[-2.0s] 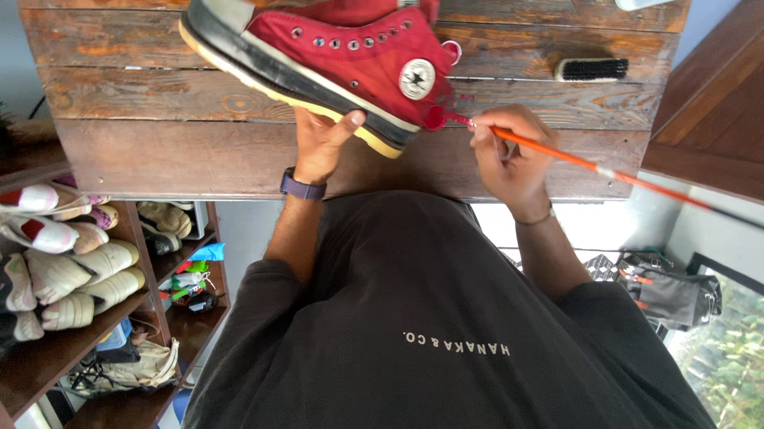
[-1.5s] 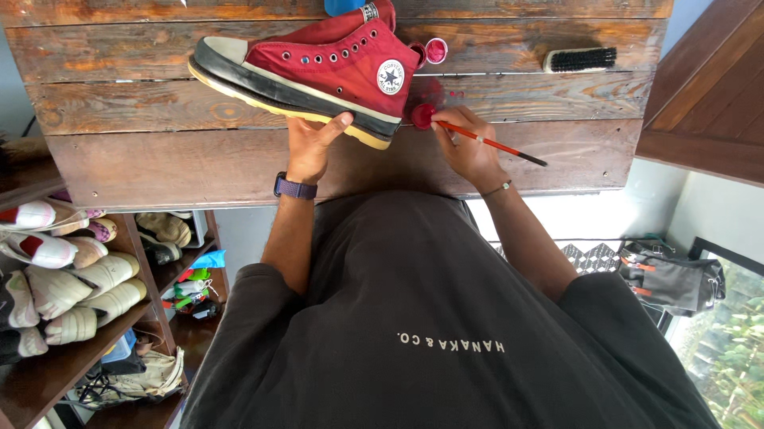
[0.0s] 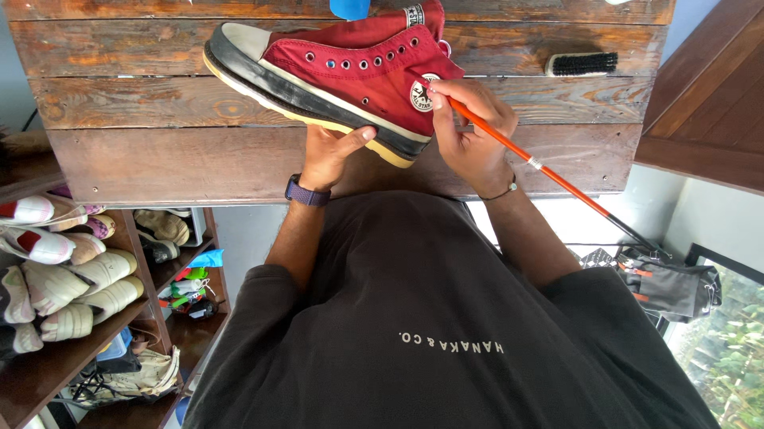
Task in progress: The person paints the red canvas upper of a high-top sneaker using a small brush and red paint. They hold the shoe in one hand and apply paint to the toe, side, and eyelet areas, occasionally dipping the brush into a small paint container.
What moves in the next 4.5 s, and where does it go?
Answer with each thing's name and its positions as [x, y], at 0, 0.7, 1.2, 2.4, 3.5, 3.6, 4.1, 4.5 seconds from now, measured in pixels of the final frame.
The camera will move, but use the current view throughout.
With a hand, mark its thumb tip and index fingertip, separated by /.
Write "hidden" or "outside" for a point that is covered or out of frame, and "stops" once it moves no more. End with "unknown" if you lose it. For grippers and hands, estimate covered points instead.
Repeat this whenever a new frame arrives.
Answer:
orange paintbrush with black end: [535, 163] [522, 166] [530, 170] [544, 141] [540, 161] [532, 161] [544, 168] [531, 177]
right hand: [439, 95]/[433, 90] [424, 106]/[417, 103] [421, 122]/[414, 122] [435, 88]/[430, 86] [428, 96]/[420, 96] [435, 92]/[425, 89] [425, 129]/[421, 132] [430, 131]/[425, 140]

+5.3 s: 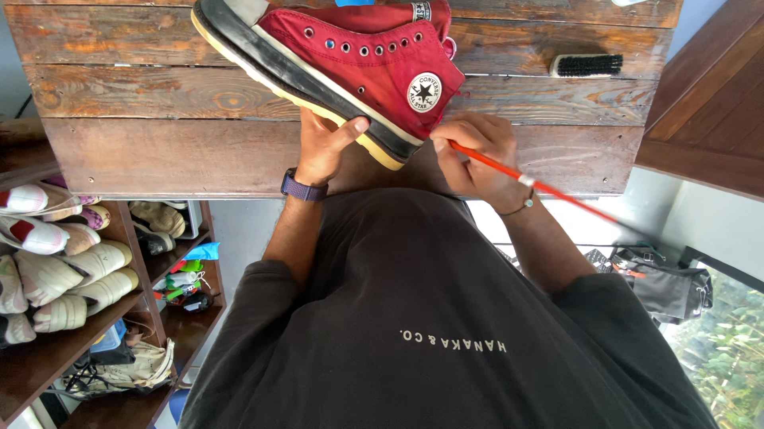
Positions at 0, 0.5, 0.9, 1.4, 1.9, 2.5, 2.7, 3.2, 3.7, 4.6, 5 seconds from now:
red high-top sneaker: [337, 67] [339, 78] [345, 73] [349, 74] [358, 71] [389, 66] [387, 61] [385, 58] [381, 55] [388, 63] [388, 63]
orange paintbrush with black end: [530, 182] [544, 125] [497, 136] [512, 148] [594, 174] [518, 218] [518, 216] [508, 218] [520, 226] [504, 221] [512, 228]
left hand: [367, 119]/[339, 76] [321, 107]/[331, 70] [290, 68]/[316, 39] [295, 64]/[322, 34] [301, 64]/[328, 34] [324, 59]/[356, 28] [323, 54]/[379, 24] [314, 55]/[354, 15] [307, 54]/[346, 13] [314, 62]/[352, 21] [314, 63]/[354, 23]
right hand: [437, 136]/[431, 141] [473, 111]/[475, 108] [444, 121]/[442, 121] [457, 127]/[455, 125] [496, 123]/[495, 115] [421, 137]/[420, 136] [421, 127]/[416, 132] [421, 125]/[404, 129] [428, 134]/[409, 138] [411, 122]/[395, 123] [424, 135]/[404, 139]

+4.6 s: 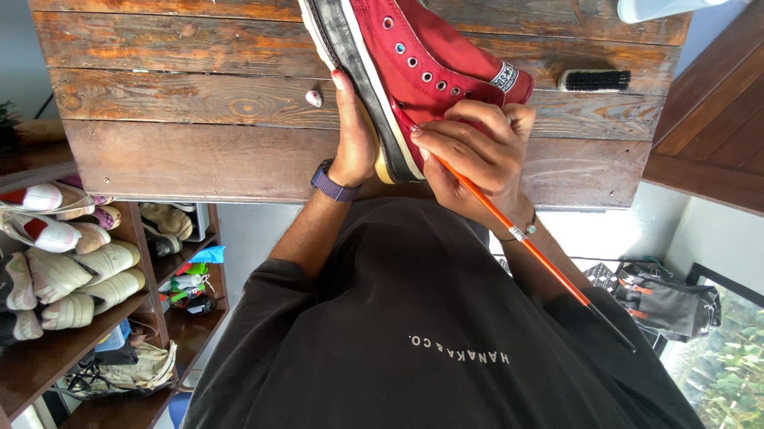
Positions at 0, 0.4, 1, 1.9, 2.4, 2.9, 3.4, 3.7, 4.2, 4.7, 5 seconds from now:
red high-top sneaker: [403, 76] [403, 76] [410, 78] [409, 77] [408, 77] [401, 75] [407, 78] [391, 72] [362, 67] stops
orange paintbrush with black end: [516, 231] [524, 238] [530, 244] [551, 238] [556, 231] [540, 238] [522, 226] [556, 199] [498, 167] [506, 179] [536, 183]
left hand: [333, 74]/[370, 36] [333, 75]/[372, 37] [341, 77]/[379, 40] [342, 78]/[377, 41] [339, 81]/[369, 44] [338, 76]/[371, 38] [349, 79]/[376, 41] [336, 75]/[361, 41] [309, 72]/[324, 43] stops
right hand: [427, 133]/[412, 135] [438, 146]/[419, 149] [449, 144]/[428, 149] [456, 154]/[442, 155] [458, 164]/[446, 164] [454, 162]/[440, 164] [444, 138]/[434, 136] [466, 159]/[453, 161] [457, 139]/[455, 137] [462, 146]/[459, 146] [471, 149]/[468, 147]

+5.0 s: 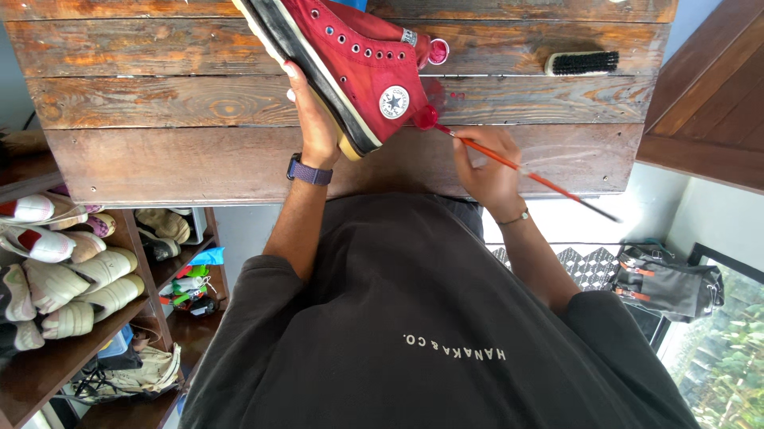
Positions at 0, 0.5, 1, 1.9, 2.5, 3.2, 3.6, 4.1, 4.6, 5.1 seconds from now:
red high-top sneaker: [343, 62] [373, 67] [376, 70] [379, 70] [391, 71] [353, 66] [341, 64] [343, 66] [369, 69] [380, 72]
orange paintbrush with black end: [523, 170] [505, 201] [509, 200] [502, 196] [528, 178] [569, 155] [484, 152] [498, 161] [515, 192] [509, 185]
left hand: [285, 69]/[298, 35] [309, 74]/[336, 34] [313, 74]/[329, 33] [325, 72]/[328, 32] [349, 81]/[351, 37] [298, 64]/[315, 33] [284, 66]/[294, 35] [287, 66]/[298, 36] [310, 69]/[336, 36] [327, 71]/[341, 38]
right hand: [456, 138]/[453, 137] [417, 118]/[409, 118] [427, 144]/[415, 144] [425, 128]/[413, 133] [437, 89]/[426, 86] [480, 113]/[474, 114] [441, 127]/[436, 128] [447, 137]/[442, 137] [430, 122]/[423, 119] [427, 122]/[417, 126]

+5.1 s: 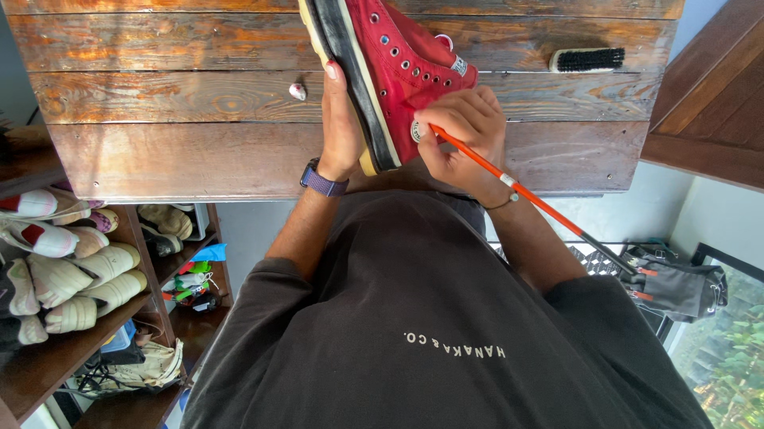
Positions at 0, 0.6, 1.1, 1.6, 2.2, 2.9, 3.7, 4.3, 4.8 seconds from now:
red high-top sneaker: [382, 69] [387, 70] [387, 71] [387, 71] [393, 76] [389, 76] [345, 69] [347, 70] [372, 74]
orange paintbrush with black end: [511, 182] [527, 180] [534, 172] [523, 179] [517, 177] [515, 173] [500, 133] [547, 147] [509, 175]
left hand: [329, 67]/[343, 34] [333, 67]/[346, 35] [339, 69]/[351, 36] [335, 69]/[348, 37] [347, 71]/[361, 41] [345, 72]/[357, 39] [293, 66]/[311, 36] [292, 68]/[312, 36] [318, 64]/[348, 36]
right hand: [428, 119]/[419, 123] [446, 123]/[438, 119] [447, 119]/[434, 117] [436, 108]/[430, 106] [432, 105]/[425, 102] [429, 116]/[423, 114] [445, 120]/[439, 119] [461, 123]/[455, 125] [426, 117]/[419, 113]

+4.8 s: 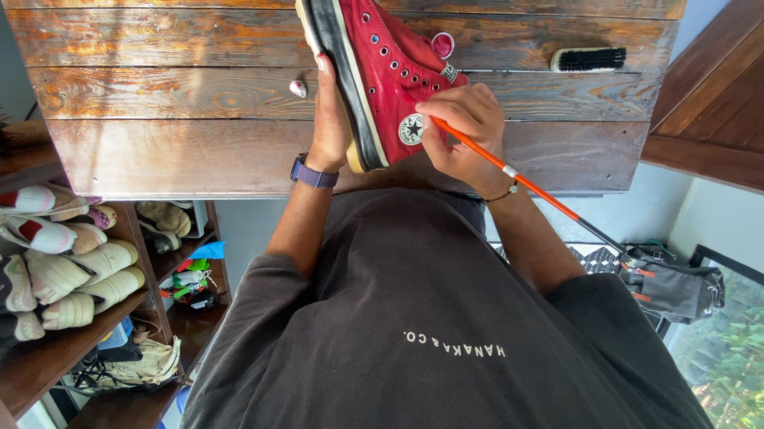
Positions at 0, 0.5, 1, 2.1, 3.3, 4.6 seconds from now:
red high-top sneaker: [374, 69] [380, 71] [380, 72] [382, 72] [386, 75] [394, 81]
orange paintbrush with black end: [511, 172] [514, 169] [528, 164] [504, 190] [512, 183] [554, 154]
left hand: [319, 58]/[349, 31] [332, 60]/[351, 34] [330, 61]/[349, 34] [331, 60]/[358, 36] [340, 67]/[357, 40] [354, 72]/[369, 46]
right hand: [428, 113]/[420, 109] [430, 108]/[421, 104] [438, 107]/[430, 100] [432, 129]/[427, 134] [429, 116]/[416, 111] [442, 101]/[430, 100]

